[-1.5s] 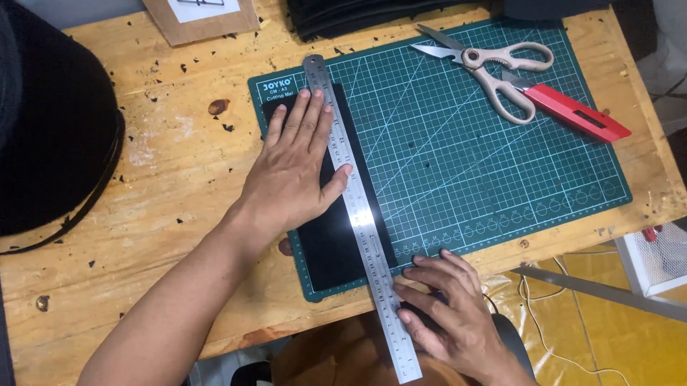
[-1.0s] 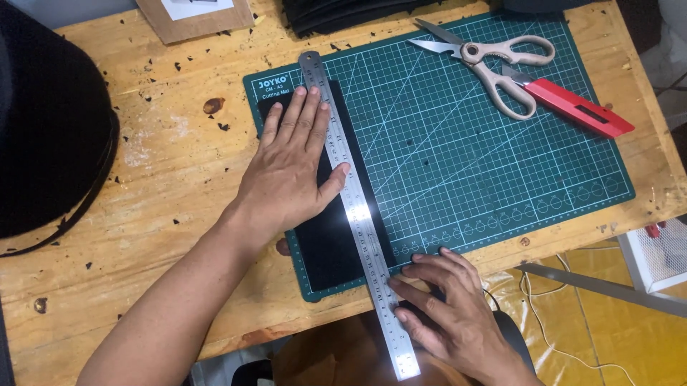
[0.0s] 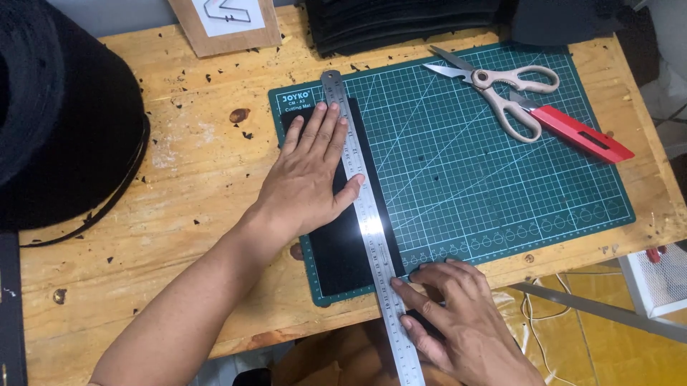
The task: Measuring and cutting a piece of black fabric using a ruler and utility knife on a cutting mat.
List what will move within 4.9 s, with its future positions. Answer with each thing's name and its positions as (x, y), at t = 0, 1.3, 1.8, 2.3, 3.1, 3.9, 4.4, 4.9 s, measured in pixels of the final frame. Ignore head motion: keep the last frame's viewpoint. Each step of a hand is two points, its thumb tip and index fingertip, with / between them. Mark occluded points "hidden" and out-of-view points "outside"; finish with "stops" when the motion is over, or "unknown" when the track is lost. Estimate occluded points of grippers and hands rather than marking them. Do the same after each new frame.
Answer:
left hand: (363, 174)/(345, 117) (366, 174)/(347, 117) (365, 174)/(348, 117) (367, 176)/(352, 122) (368, 183)/(355, 137) (365, 201)/(354, 151) (370, 213)/(351, 156) (375, 218)/(353, 154)
right hand: (404, 322)/(393, 282) (382, 270)/(363, 239) (380, 272)/(361, 242) (380, 272)/(360, 242) (381, 272)/(361, 242) (377, 273)/(360, 243) (376, 273)/(359, 243) (379, 280)/(362, 241)

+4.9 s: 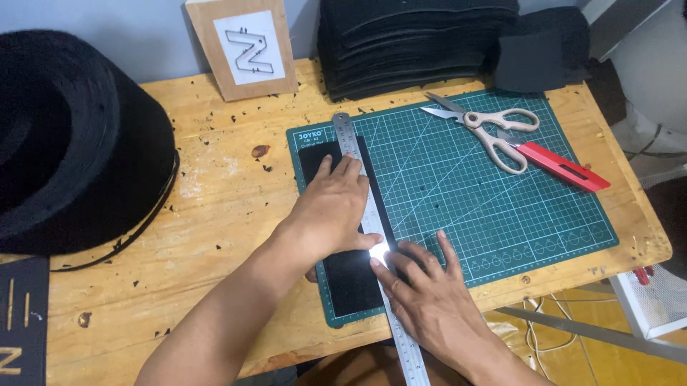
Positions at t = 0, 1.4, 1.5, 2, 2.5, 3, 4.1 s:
red utility knife: (556, 164) (556, 164) (556, 164) (556, 164) (556, 164) (557, 164) (384, 177)
left hand: (382, 242)/(360, 185) (384, 254)/(361, 181) (385, 257)/(362, 181) (388, 261)/(364, 174) stops
right hand: (389, 300)/(372, 262) (393, 327)/(384, 300) (393, 326)/(384, 299) (393, 321)/(384, 300) (517, 214)/(525, 188) (552, 176)/(562, 157) (379, 197)/(388, 156)

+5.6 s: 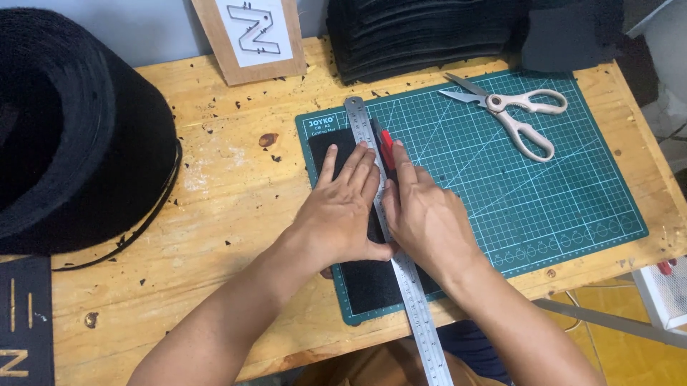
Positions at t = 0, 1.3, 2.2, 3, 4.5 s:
red utility knife: (394, 166) (391, 167) (392, 166) (392, 166) (397, 184)
right hand: (388, 187)/(398, 142) (390, 188)/(391, 147) (389, 184)/(392, 142) (389, 190)/(393, 145) (397, 210)/(400, 162)

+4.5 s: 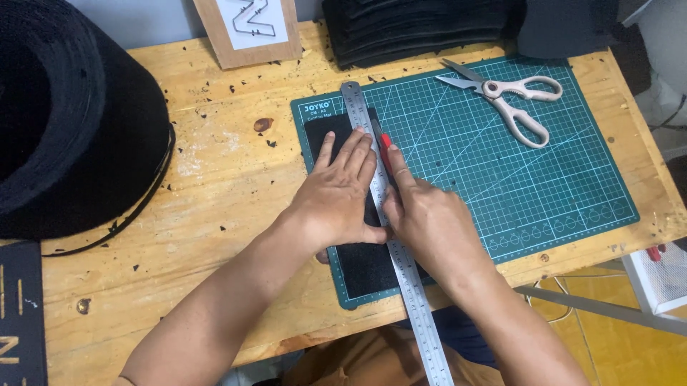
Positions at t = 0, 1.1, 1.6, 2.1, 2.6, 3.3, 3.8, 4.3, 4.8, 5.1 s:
red utility knife: (393, 167) (403, 198) (407, 214) (415, 236) (424, 259) (455, 262) (441, 251) stops
left hand: (389, 242)/(371, 157) (391, 240)/(372, 156) (399, 236)/(375, 148) (401, 236)/(375, 146) (400, 236)/(376, 147) (400, 236)/(376, 148) (399, 236)/(374, 149) (402, 230)/(379, 158) (387, 197)/(374, 174) (390, 204)/(376, 178)
right hand: (393, 193)/(396, 146) (399, 232)/(405, 181) (401, 249)/(408, 195) (409, 275)/(416, 220) (420, 302)/(424, 246) (456, 303)/(455, 268) (425, 286)/(419, 258) stops

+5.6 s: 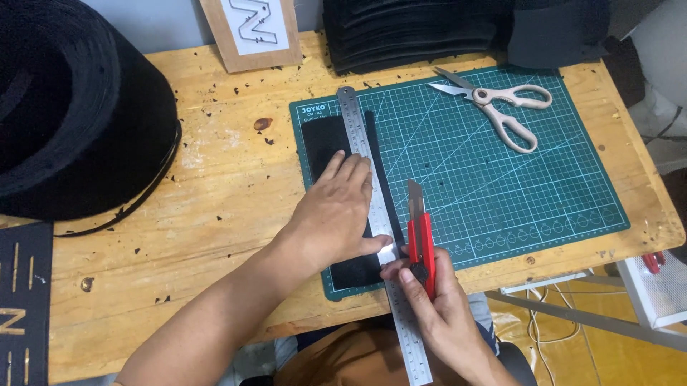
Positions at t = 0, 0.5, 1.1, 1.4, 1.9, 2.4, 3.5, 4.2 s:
red utility knife: (422, 243) (423, 244) (430, 230) (408, 219) (400, 214) (400, 214) (401, 231) (407, 256)
left hand: (391, 245)/(369, 175) (394, 254)/(374, 179) (397, 262)/(377, 176) (399, 258)/(376, 175) (390, 262)/(377, 176) (391, 262)/(377, 176) (395, 261)/(377, 178) (399, 260)/(375, 176)
right hand: (405, 273)/(402, 246) (406, 275)/(402, 244) (419, 266)/(439, 218) (401, 242)/(413, 191) (392, 237)/(403, 188) (391, 238)/(402, 192) (387, 262)/(396, 209) (397, 292)/(403, 237)

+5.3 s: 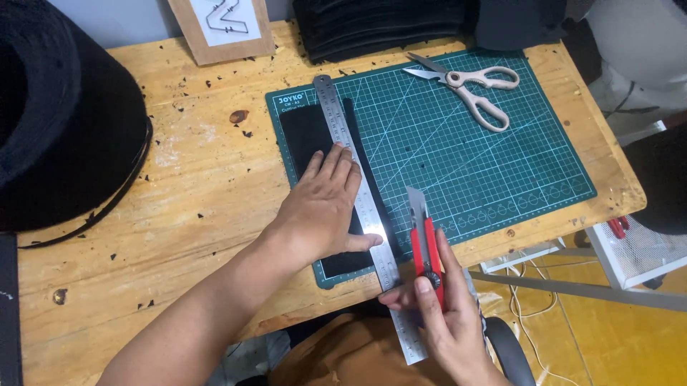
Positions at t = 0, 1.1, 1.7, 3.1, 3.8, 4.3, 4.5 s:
red utility knife: (425, 252) (419, 248) (417, 238) (399, 241) (412, 278) (423, 303) (428, 299)
left hand: (384, 243)/(358, 163) (385, 243)/(362, 184) stops
right hand: (420, 283)/(442, 231) (416, 278)/(437, 228) (412, 270)/(427, 209) (388, 275)/(391, 219) (407, 319)/(409, 262) (420, 337)/(418, 289) (427, 335)/(428, 280)

